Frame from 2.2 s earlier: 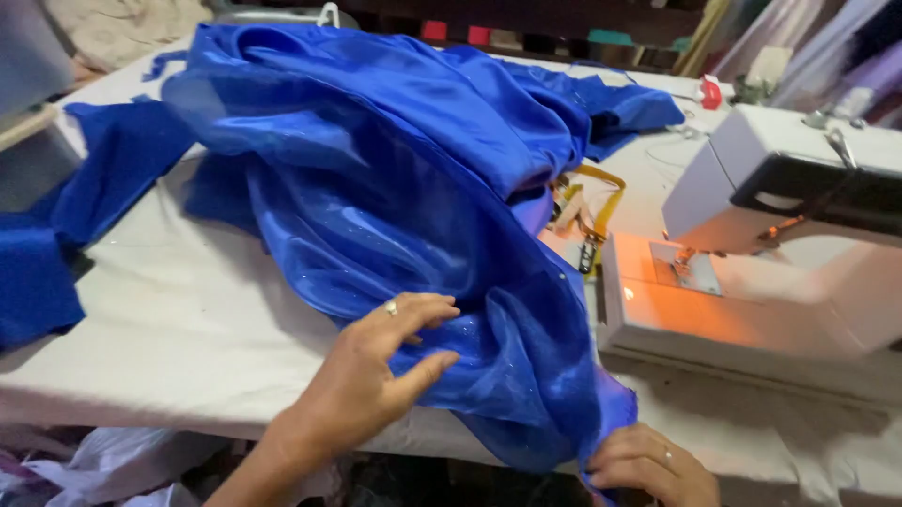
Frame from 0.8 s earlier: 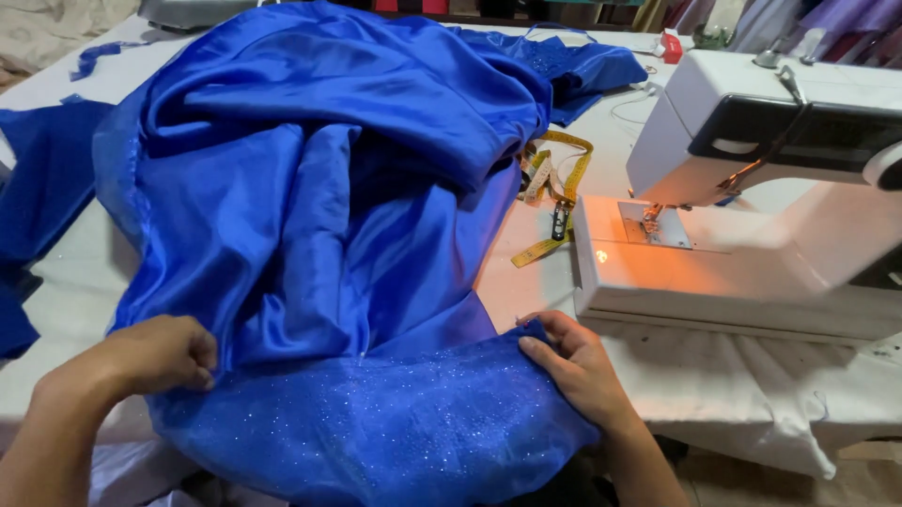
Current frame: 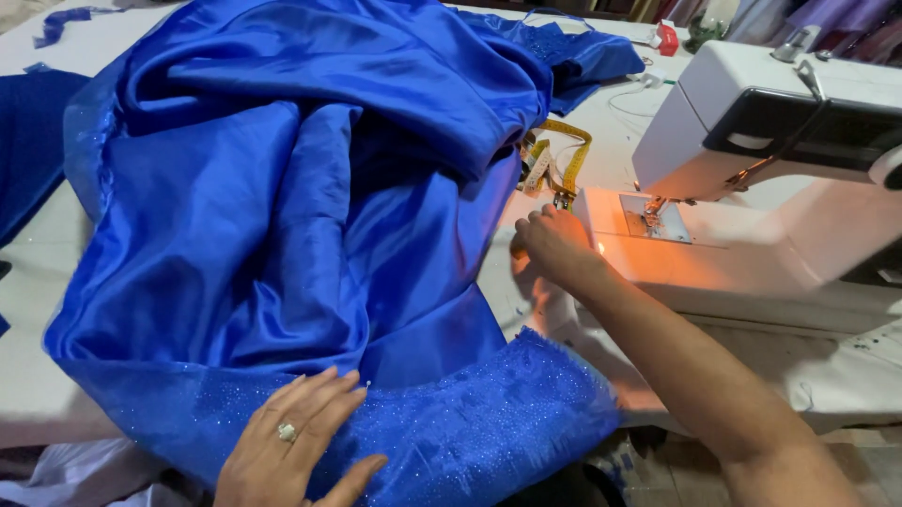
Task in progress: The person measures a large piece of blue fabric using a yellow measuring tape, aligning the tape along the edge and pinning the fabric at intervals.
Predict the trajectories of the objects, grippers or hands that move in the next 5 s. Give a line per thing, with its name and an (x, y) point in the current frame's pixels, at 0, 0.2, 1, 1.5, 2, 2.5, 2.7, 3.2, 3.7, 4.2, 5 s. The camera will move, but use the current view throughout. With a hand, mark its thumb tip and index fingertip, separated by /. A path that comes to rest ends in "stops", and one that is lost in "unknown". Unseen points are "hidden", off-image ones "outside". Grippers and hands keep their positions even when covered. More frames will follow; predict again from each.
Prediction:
large blue satin fabric with glittery layer: (317, 246) (313, 258) (313, 258) (313, 258) (312, 263) (314, 269) (321, 260) (314, 260) (333, 247) (333, 251) (359, 233)
yellow measuring tape: (552, 169) (570, 143) (480, 351) (491, 323) (462, 376) (455, 398) (456, 421) (435, 400) (433, 361) (430, 342) (465, 328)
left hand: (384, 455)/(361, 390) (376, 468)/(343, 388) (451, 351)/(427, 271) (532, 393)/(539, 318) (421, 386)/(389, 401) (425, 422)/(397, 431) (414, 435)/(378, 439) (370, 456)/(358, 437) (370, 387)/(344, 386) (364, 348)/(344, 366) (357, 324)/(292, 324)
right hand: (526, 255)/(519, 248) (512, 194)/(503, 198) (504, 312)/(517, 325) (528, 304)/(522, 302) (540, 353)/(543, 358) (568, 362)/(572, 364) (590, 371)/(598, 365) (604, 347)/(614, 320) (679, 314)/(693, 279) (723, 300)/(742, 268) (714, 317)/(726, 278)

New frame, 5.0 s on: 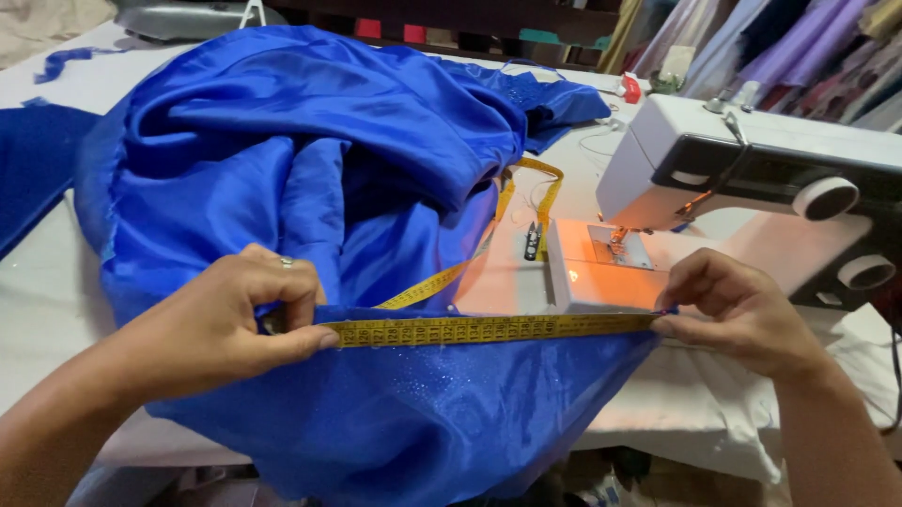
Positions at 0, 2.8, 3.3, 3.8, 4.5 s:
large blue satin fabric with glittery layer: (338, 253) (387, 228) (415, 218) (390, 246) (361, 250)
yellow measuring tape: (430, 331) (516, 277) (530, 278) (603, 235) (361, 343)
right hand: (664, 331)/(672, 295) (717, 371)/(711, 377) (704, 374)/(707, 385) (722, 377)/(724, 390) (723, 355)/(717, 356)

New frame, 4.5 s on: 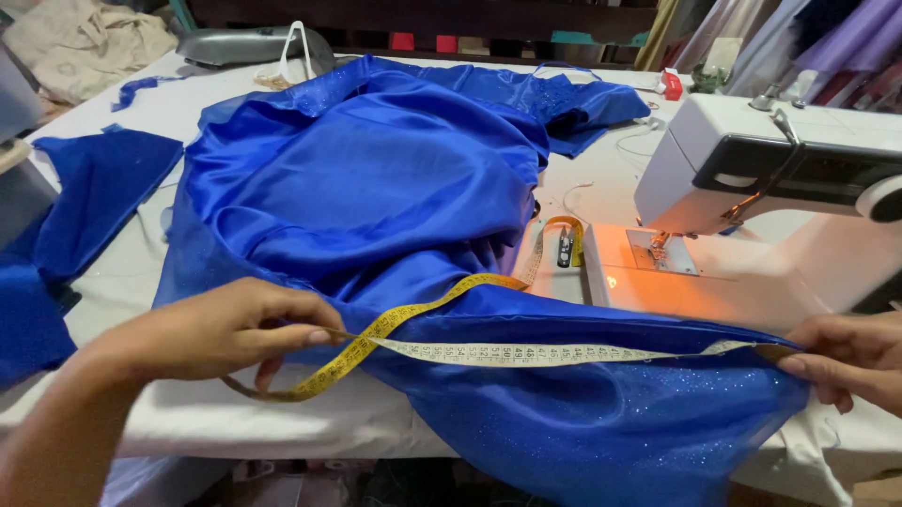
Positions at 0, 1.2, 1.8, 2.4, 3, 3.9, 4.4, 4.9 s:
large blue satin fabric with glittery layer: (409, 253) (410, 261) (400, 254) (411, 234) (387, 239) (369, 238) (387, 232) (442, 255)
yellow measuring tape: (409, 342) (401, 342) (514, 344) (501, 332) (492, 322) (462, 399) (468, 412) (330, 330)
left hand: (325, 335)/(338, 352) (526, 373)/(525, 372) (489, 346)/(478, 343) (472, 321)/(455, 323) (474, 314)/(482, 285) (462, 278)/(450, 248) (480, 264)/(469, 273) (150, 254)/(111, 284)
right hand: (788, 365)/(781, 366) (787, 365)/(776, 361) (780, 377)/(773, 383) (760, 389)/(764, 399) (739, 369)/(740, 378) (515, 316)/(499, 292) (549, 330)/(540, 320) (637, 311)/(631, 298)

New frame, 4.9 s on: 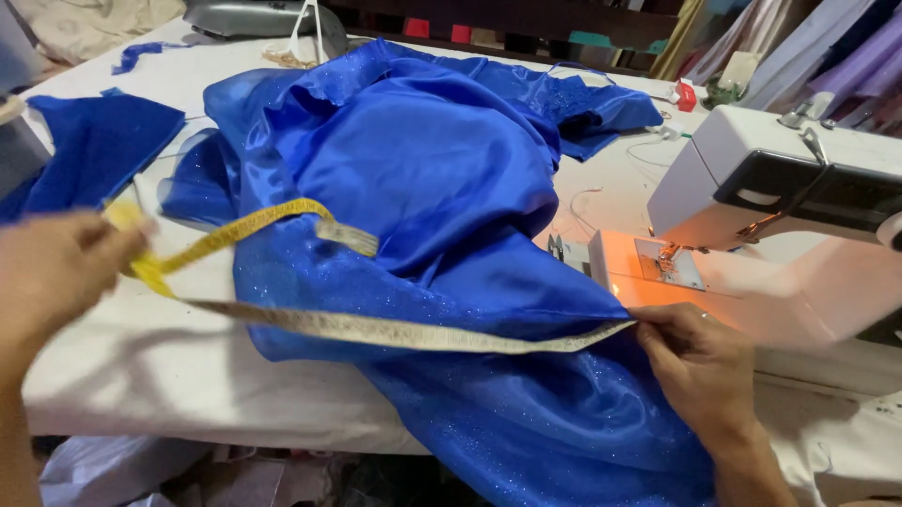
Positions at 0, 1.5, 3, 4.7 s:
large blue satin fabric with glittery layer: (444, 253) (447, 251) (429, 245) (412, 252)
yellow measuring tape: (324, 324) (326, 238) (283, 289) (383, 421)
left hand: (140, 232)/(96, 261) (417, 324)/(408, 333) (448, 343)/(460, 348) unknown
right hand: (640, 325)/(635, 312) (675, 299)/(676, 283) (637, 335)/(646, 270) (616, 336)/(611, 324)

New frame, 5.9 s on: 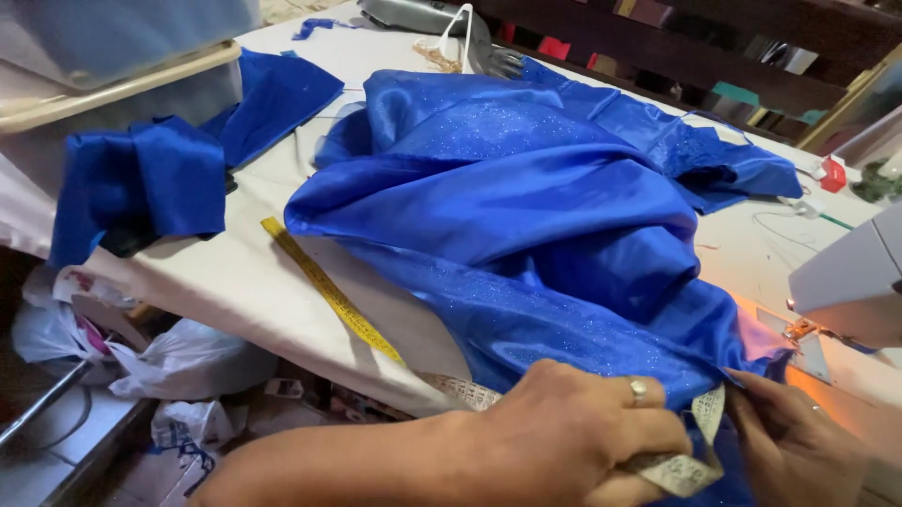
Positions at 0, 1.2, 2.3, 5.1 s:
large blue satin fabric with glittery layer: (543, 246) (544, 266) (549, 267) (574, 253)
yellow measuring tape: (451, 386) (615, 288) (528, 367) (496, 343)
left hand: (674, 468)/(681, 443) (518, 223)/(524, 221) (461, 346)/(457, 350) (377, 319)/(377, 330)
right hand: (737, 395)/(736, 375) (739, 405)/(750, 388) (788, 398)/(782, 388) (742, 369)/(732, 345)

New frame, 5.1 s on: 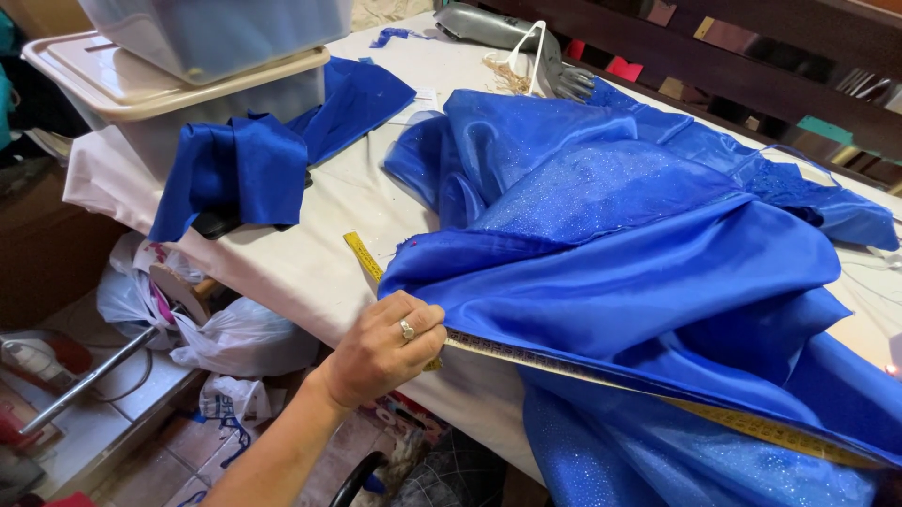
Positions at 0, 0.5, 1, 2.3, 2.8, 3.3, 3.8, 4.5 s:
large blue satin fabric with glittery layer: (641, 282) (644, 280) (640, 301) (598, 325) (598, 325) (598, 325) (631, 284) (676, 282)
yellow measuring tape: (550, 363) (570, 380) (657, 466) outside (318, 158) (352, 176) (369, 185) (369, 185)
left hand: (445, 324)/(442, 334) (466, 333)/(464, 347) (493, 398)/(497, 390) (505, 234)/(548, 187) (419, 21)/(483, 12) unknown
right hand: (816, 430)/(805, 402) (874, 467)/(851, 437) (541, 451)/(540, 418) unknown

